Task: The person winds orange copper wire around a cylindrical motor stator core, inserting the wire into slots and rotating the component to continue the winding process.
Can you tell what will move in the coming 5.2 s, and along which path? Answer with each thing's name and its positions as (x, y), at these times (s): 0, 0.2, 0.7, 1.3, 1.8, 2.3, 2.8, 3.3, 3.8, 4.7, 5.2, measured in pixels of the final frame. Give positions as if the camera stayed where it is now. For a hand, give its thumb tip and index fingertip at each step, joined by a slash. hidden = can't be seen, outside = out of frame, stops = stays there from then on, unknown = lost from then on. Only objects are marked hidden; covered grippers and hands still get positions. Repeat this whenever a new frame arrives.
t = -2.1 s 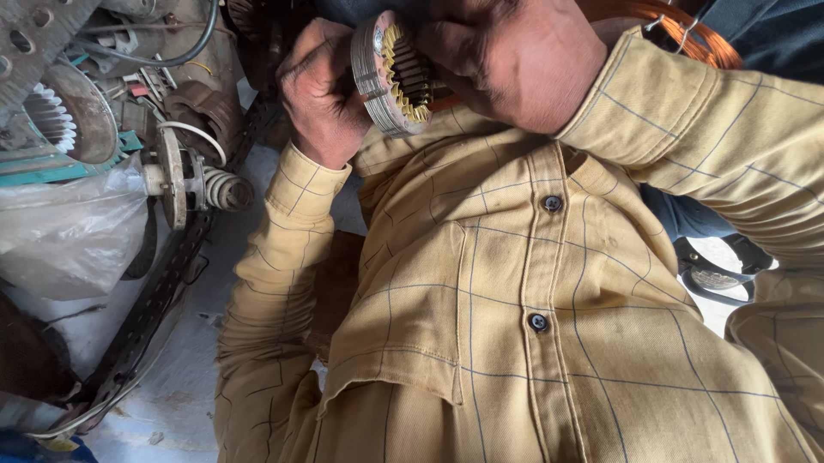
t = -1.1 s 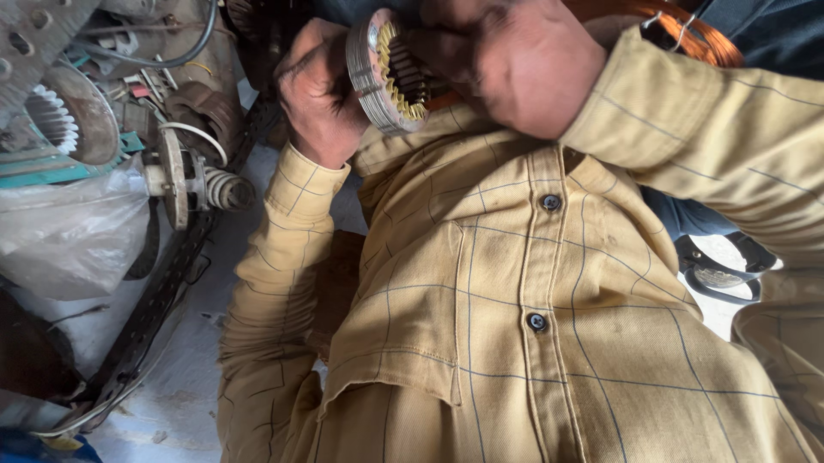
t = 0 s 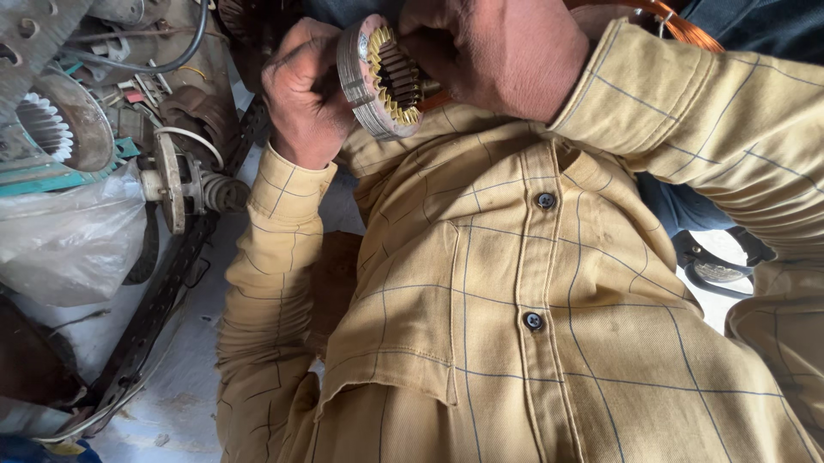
cylindrical motor stator core: (380, 77) (376, 72) (376, 76) (372, 87) (368, 71) (393, 86) (347, 70) outside (351, 6) outside outside
orange copper wire coil: (657, 15) (664, 17) (661, 19) (641, 26) (629, 18) outside outside outside outside outside outside
left hand: (383, 74)/(365, 47) (378, 67)/(358, 48) (368, 69)/(349, 47) (374, 64)/(362, 53) (371, 54)/(356, 45) (393, 164)/(327, 42) (376, 128)/(297, 4) (377, 40)/outside (390, 90)/outside (391, 74)/outside (396, 78)/outside
right hand: (417, 48)/(419, 38) (416, 49)/(425, 39) (415, 57)/(426, 49) (423, 63)/(423, 65) (417, 65)/(422, 49) (426, 87)/(410, 45) (438, 50)/outside (443, 47)/outside (420, 38)/outside outside outside

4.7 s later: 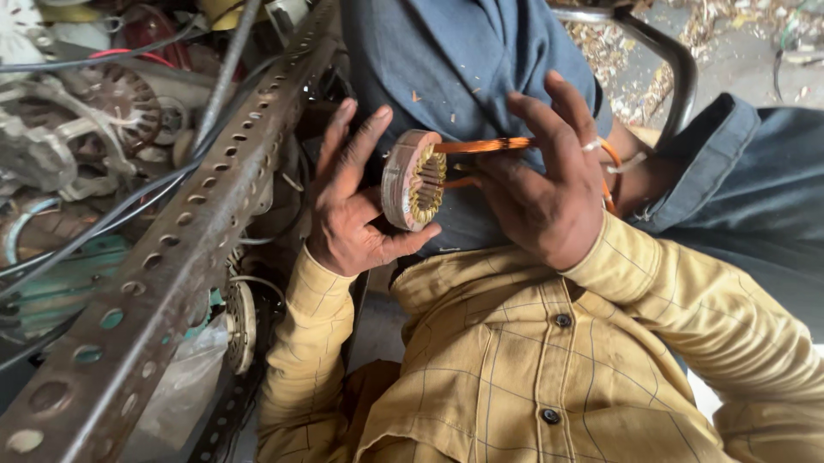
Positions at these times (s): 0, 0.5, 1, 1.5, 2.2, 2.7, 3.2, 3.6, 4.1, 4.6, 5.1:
cylindrical motor stator core: (415, 180) (413, 179) (415, 183) (416, 178) (425, 173) (416, 178) (417, 180) (418, 180) (411, 171) (412, 179) (465, 178)
orange copper wire coil: (515, 144) (576, 154) (529, 157) (529, 146) (520, 137) (522, 149) (521, 150) (521, 151) (528, 148) (526, 152) (518, 123)
small yellow insulation strip: hidden hidden hidden (495, 283) (472, 232) (452, 190) hidden hidden hidden hidden hidden
left hand: (433, 224)/(413, 176) (438, 227)/(417, 167) (435, 230)/(421, 176) (437, 224)/(421, 173) (448, 225)/(423, 177) (436, 222)/(416, 170) (437, 224)/(416, 170) (436, 225)/(417, 172) (431, 223)/(414, 167) (438, 228)/(418, 177) (468, 226)/(422, 192)
right hand: (482, 177)/(487, 151) (466, 175)/(466, 147) (514, 230)/(514, 218) (510, 287)/(502, 282) (477, 216)/(446, 174) (480, 190)/(469, 176) (482, 208)/(453, 186) (480, 213)/(445, 186) (476, 208)/(448, 177) (472, 199)/(456, 181) (504, 197)/(481, 192)

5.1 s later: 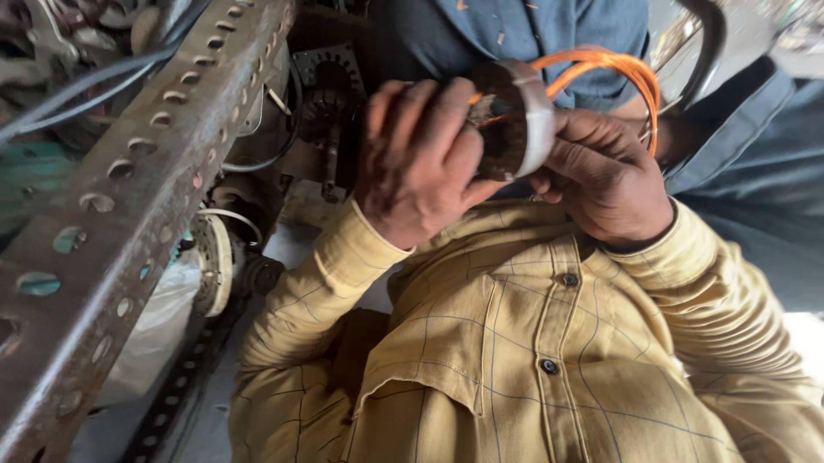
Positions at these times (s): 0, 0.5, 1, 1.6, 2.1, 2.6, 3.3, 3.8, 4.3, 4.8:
cylindrical motor stator core: (512, 121) (512, 113) (508, 113) (464, 118) (466, 124) (455, 115) (463, 117) (461, 121) (460, 120) (521, 42)
orange copper wire coil: (586, 60) (557, 63) (558, 63) (563, 76) (590, 90) (572, 90) (588, 106) (587, 108) (599, 94) outside
left hand: (508, 176)/(464, 135) (500, 186)/(471, 135) (449, 151)/(426, 77) (419, 123)/(415, 72) (428, 140)/(391, 50) (466, 177)/(453, 109) (473, 182)/(459, 98) (471, 192)/(461, 91) (437, 169)/(462, 94) (513, 95)/(555, 29)
right hand: (553, 145)/(528, 139) (554, 117)/(523, 128) (566, 112)/(513, 99) (487, 156)/(473, 147) (496, 175)/(490, 153) (573, 159)/(554, 143) (510, 143)/(516, 105) (495, 146)/(505, 120) (492, 137)/(506, 112) (538, 58)/(549, 17)

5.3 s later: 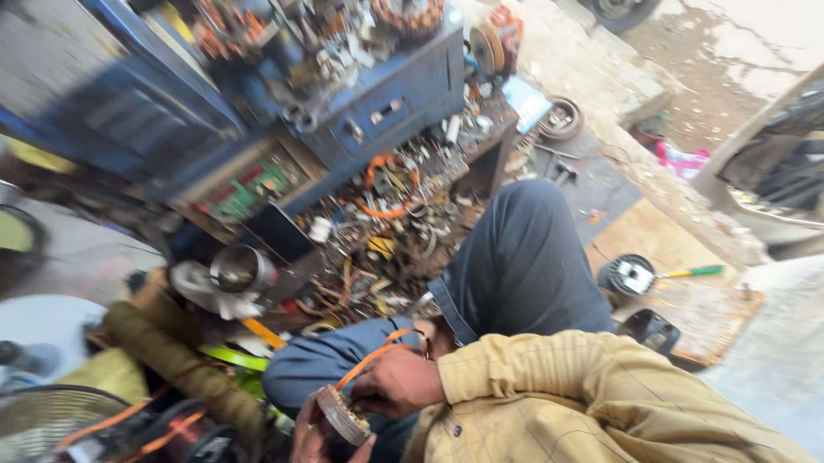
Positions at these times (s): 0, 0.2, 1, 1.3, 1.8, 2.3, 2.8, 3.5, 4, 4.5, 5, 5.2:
cylindrical motor stator core: (342, 415) (342, 408) (343, 429) (346, 441) (398, 404) (448, 419) (464, 411) (474, 408) (452, 410) (460, 419) (450, 423) (460, 423)
orange copper wire coil: (382, 350) (387, 345) (402, 350) (402, 355) (449, 345) (499, 378) (491, 377) (459, 415) (469, 372) (490, 379) stops
left hand: (373, 430)/(335, 390) (369, 433)/(324, 378) (377, 460)/(336, 405) outside/(331, 407) (422, 447)/(401, 390) (457, 461)/(454, 417) (466, 451)/(451, 415) (415, 432)/(409, 411) (434, 428)/(423, 399) (436, 425)/(429, 399) (443, 439)/(424, 394) (438, 444)/(422, 397)
right hand: (366, 411)/(359, 403) (372, 403)/(370, 396) (381, 419)/(371, 412) (387, 422)/(370, 417) (435, 406)/(427, 397) (478, 436)/(469, 421) (483, 446)/(479, 439) (493, 414)/(486, 416) (463, 442)/(455, 435) (484, 429)/(473, 410) (468, 428)/(467, 414) (478, 429)/(478, 417)

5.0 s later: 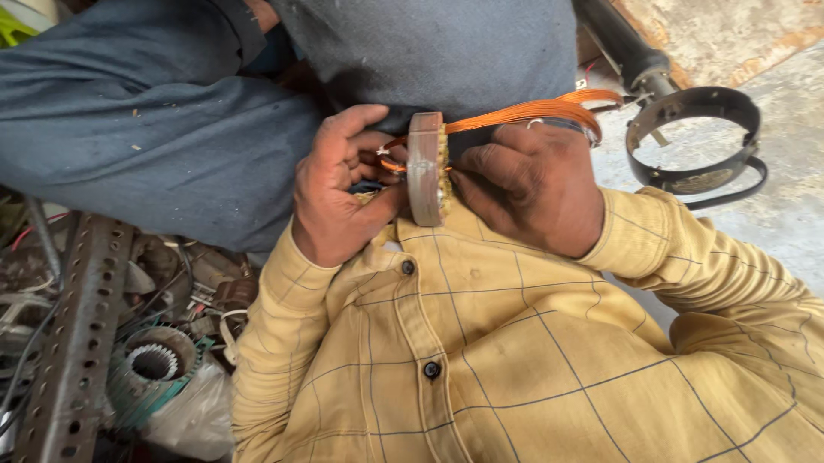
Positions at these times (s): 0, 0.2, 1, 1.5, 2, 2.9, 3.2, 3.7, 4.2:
cylindrical motor stator core: (427, 168) (443, 166) (472, 162) (462, 165) (441, 167) (418, 173) (422, 173) (431, 165) (422, 169)
orange copper wire coil: (534, 109) (526, 108) (523, 114) (512, 121) (544, 111) (557, 110) (556, 109) (614, 85) (617, 121)
left hand: (410, 183)/(381, 109) (399, 186)/(378, 114) (336, 176)/(328, 153) (387, 194)/(392, 168) (411, 175)/(413, 155) (423, 176)/(420, 151) (414, 174)/(416, 155) (409, 135)/(406, 122) (426, 144)/(417, 125)
right hand: (457, 181)/(464, 163) (471, 176)/(476, 159) (483, 187)/(485, 160) (472, 188)/(476, 162) (469, 185)/(469, 165) (482, 190)/(482, 162) (473, 196)/(464, 172) (469, 154)/(472, 121) (458, 147)/(470, 134)

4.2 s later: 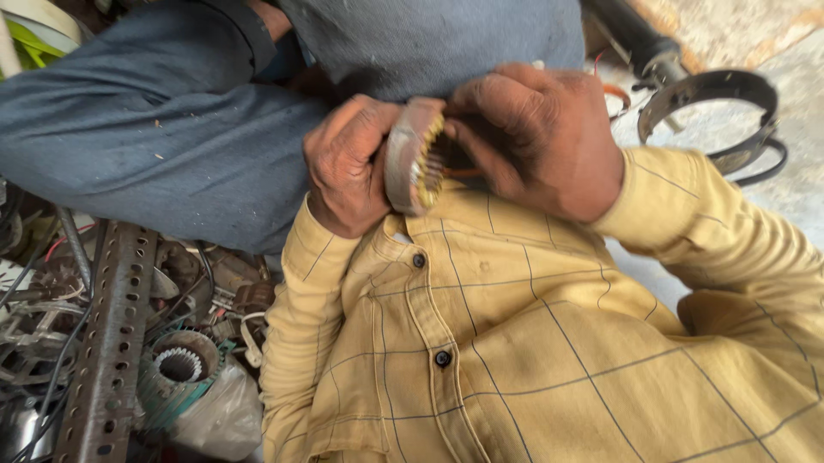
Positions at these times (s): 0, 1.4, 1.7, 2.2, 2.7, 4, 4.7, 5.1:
orange copper wire coil: (612, 93) (472, 191) (469, 187) (555, 110) stops
left hand: (418, 131)/(408, 112) (424, 156)/(402, 136) (423, 146)/(404, 130) (413, 198)/(380, 117) (413, 207)/(367, 108) (415, 212)/(369, 119) stops
right hand: (449, 131)/(460, 117) (462, 142)/(472, 126) (461, 134)/(476, 129) (463, 208)/(454, 181) (467, 197)/(458, 176) (468, 200)/(457, 153) (466, 201)/(459, 135) (467, 201)/(456, 134)

